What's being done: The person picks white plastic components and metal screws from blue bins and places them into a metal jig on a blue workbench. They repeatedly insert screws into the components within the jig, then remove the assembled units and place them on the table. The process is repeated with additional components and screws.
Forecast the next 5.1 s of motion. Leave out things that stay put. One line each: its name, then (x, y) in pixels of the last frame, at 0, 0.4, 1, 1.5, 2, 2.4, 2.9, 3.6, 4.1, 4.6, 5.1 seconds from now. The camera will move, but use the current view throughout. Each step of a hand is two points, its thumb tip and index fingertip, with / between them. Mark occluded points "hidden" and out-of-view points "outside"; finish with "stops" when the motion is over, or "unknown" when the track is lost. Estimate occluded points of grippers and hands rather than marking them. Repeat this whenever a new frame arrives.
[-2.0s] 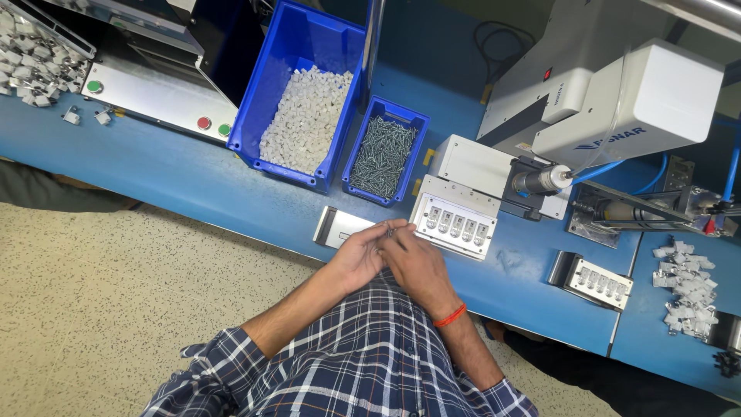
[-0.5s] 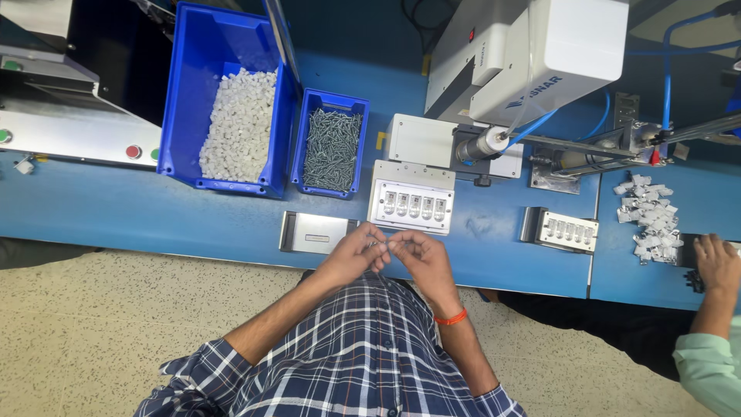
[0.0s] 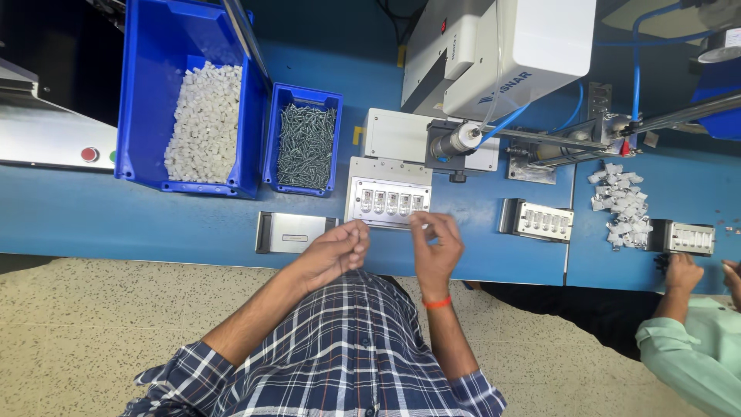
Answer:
handful of metal screws: (353, 246) (347, 242) (369, 239) (356, 238) (351, 236) (364, 233) (342, 230) (337, 235) (351, 232) (339, 240) (337, 232)
left hand: (359, 230)/(364, 239) (353, 228)/(361, 231) (374, 235)/(380, 233) (360, 233)/(371, 225) (353, 234)/(365, 231) (369, 237)/(378, 223) (345, 225)/(356, 215) (338, 223)/(352, 215) (347, 224)/(359, 213) (346, 224)/(360, 220) (340, 233)/(345, 212)
right hand: (413, 220)/(414, 214) (426, 206)/(431, 201) (381, 242)/(380, 231) (416, 208)/(419, 203) (409, 204)/(413, 196) (369, 236)/(369, 224) (400, 203)/(403, 194) (398, 202)/(401, 194) (362, 235)/(363, 219) (382, 208)/(384, 202) (384, 190)/(386, 186)

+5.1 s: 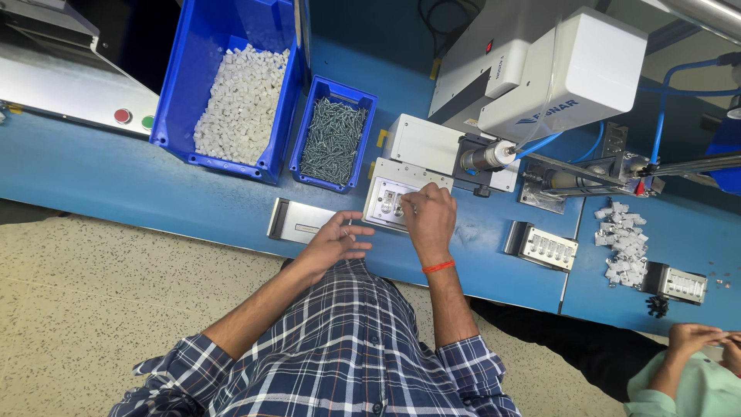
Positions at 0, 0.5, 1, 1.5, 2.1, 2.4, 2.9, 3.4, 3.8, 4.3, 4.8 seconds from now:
five-slot metal jig plate: (401, 205) (401, 205) (401, 205) (397, 202) (287, 221) (271, 212) (265, 211) (259, 214) (250, 213) (271, 214) (271, 214)
handful of metal screws: (350, 236) (374, 233) (398, 201) hidden hidden hidden hidden hidden hidden hidden hidden
handful of white plastic components: hidden hidden hidden hidden hidden hidden (247, 121) (228, 134) (225, 161) (288, 222) (297, 229)
left hand: (353, 238)/(360, 218) (367, 240)/(376, 195) (347, 223)/(333, 183) (331, 227)/(317, 193) (216, 186)/(210, 170) (228, 136)/(225, 111) (249, 128)/(252, 116) (233, 119)/(245, 119) (224, 148)/(237, 147) (289, 211)/(306, 202) (300, 218)/(318, 215)
right hand: (403, 202)/(405, 198) (374, 240)/(375, 229) (396, 201)/(399, 195) (388, 222)/(403, 180) (301, 243)/(303, 200) (287, 235)/(286, 197) (280, 238)/(296, 212) (286, 236)/(297, 216) (281, 231)/(289, 214) (288, 227)/(292, 216) (300, 233)/(300, 227)

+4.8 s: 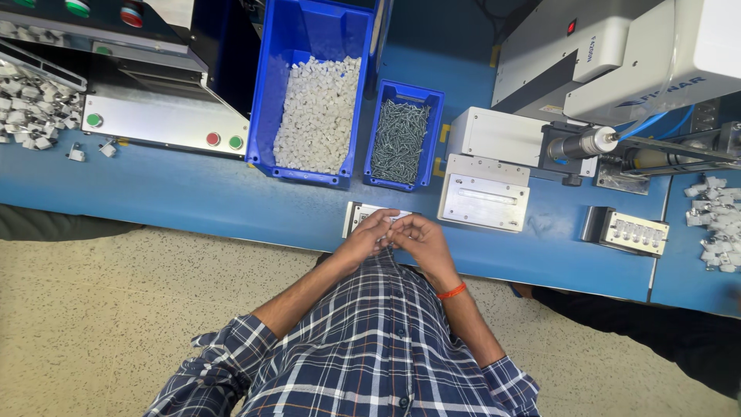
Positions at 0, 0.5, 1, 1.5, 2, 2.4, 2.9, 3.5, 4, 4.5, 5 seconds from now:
handful of white plastic components: (386, 231) (376, 228) (354, 231) (358, 230) (373, 228) (382, 229) (366, 230) stops
left hand: (387, 219)/(400, 215) (377, 215)/(383, 217) (358, 215)/(370, 216) (361, 224)/(372, 219) (373, 226)/(379, 221) (379, 226)/(387, 222) (366, 227)/(373, 221) (368, 222)/(377, 225) (364, 224)/(376, 224) (358, 222)/(367, 225) (363, 224)/(369, 219)
right hand: (392, 234)/(391, 228) (405, 228)/(404, 220) (409, 226)/(408, 221) (406, 225)/(406, 221) (405, 221)/(407, 216) (390, 230)/(389, 221) (397, 226)/(400, 221) (395, 222)/(398, 215) (389, 221)/(390, 213) (387, 222)/(391, 218) (380, 222)/(382, 211)

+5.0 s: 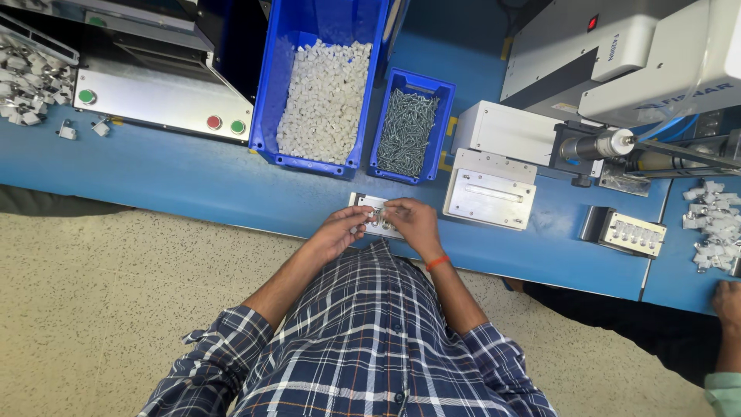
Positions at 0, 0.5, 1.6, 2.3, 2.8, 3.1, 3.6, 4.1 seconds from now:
handful of white plastic components: (362, 220) (358, 221) (348, 212) (358, 208) hidden hidden hidden hidden
left hand: (364, 216)/(370, 211) (358, 219)/(366, 212) (347, 209)/(356, 198) (356, 203)/(364, 192) (329, 147)/(311, 114) (323, 178)/(324, 166) (360, 216)/(363, 197) (369, 209)/(368, 200)
right hand: (382, 215)/(385, 204) (383, 212)/(385, 205) (381, 207)/(384, 203) (365, 212)/(363, 197) (376, 209)/(375, 203) (372, 209)/(373, 206) (372, 212)/(379, 201) (404, 226)/(408, 212)

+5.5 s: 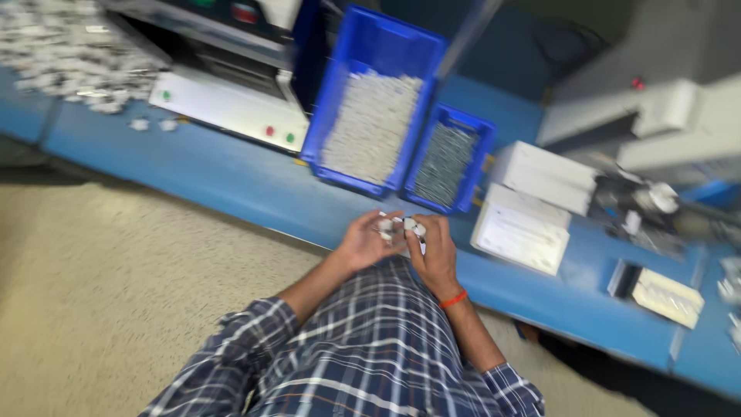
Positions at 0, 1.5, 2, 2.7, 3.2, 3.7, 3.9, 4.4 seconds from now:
five-slot metal jig plate: hidden (381, 237) (414, 243) (606, 299) (623, 311) stops
five-slot metal jig plate: (668, 298) (668, 298) (668, 298) (668, 298) (657, 270) (546, 215) (500, 198) (481, 200)
left hand: (378, 211)/(400, 213) (292, 198)/(288, 196) (325, 246)/(317, 194) (334, 224)/(314, 162) (327, 220)/(312, 158) (337, 227)/(320, 169) stops
right hand: (411, 234)/(417, 219) (390, 259)/(396, 210) (414, 261)/(421, 228) (595, 306)/(598, 282) (584, 269)/(592, 243) (493, 243)/(505, 199) (460, 224)/(470, 180) (453, 227)/(476, 179)

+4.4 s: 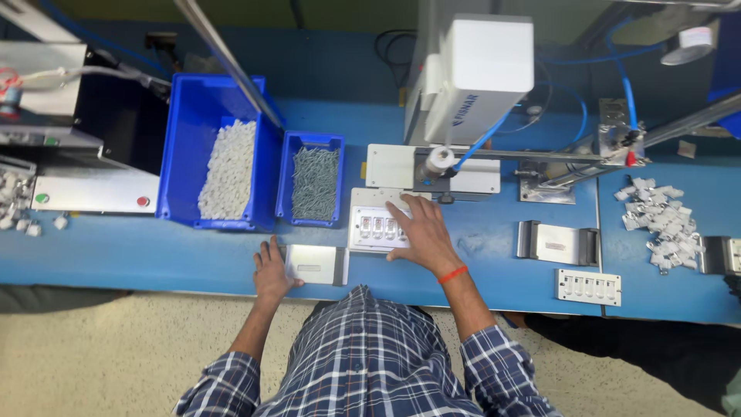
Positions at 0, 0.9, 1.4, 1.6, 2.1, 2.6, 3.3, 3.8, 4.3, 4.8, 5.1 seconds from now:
left hand: (302, 285)/(272, 237) (300, 276)/(270, 229) (314, 259)/(311, 235) (320, 204)/(316, 185) (314, 193)/(321, 188) (315, 179)/(319, 177) (317, 188)/(321, 178) (316, 182)/(323, 183) (316, 183)/(324, 187) (321, 194)/(327, 183) (324, 186)/(325, 182)
right hand: (389, 256)/(392, 205) (471, 120)/(482, 93) (419, 292)/(444, 261) (414, 302)/(440, 263) (415, 301)/(439, 259) stops

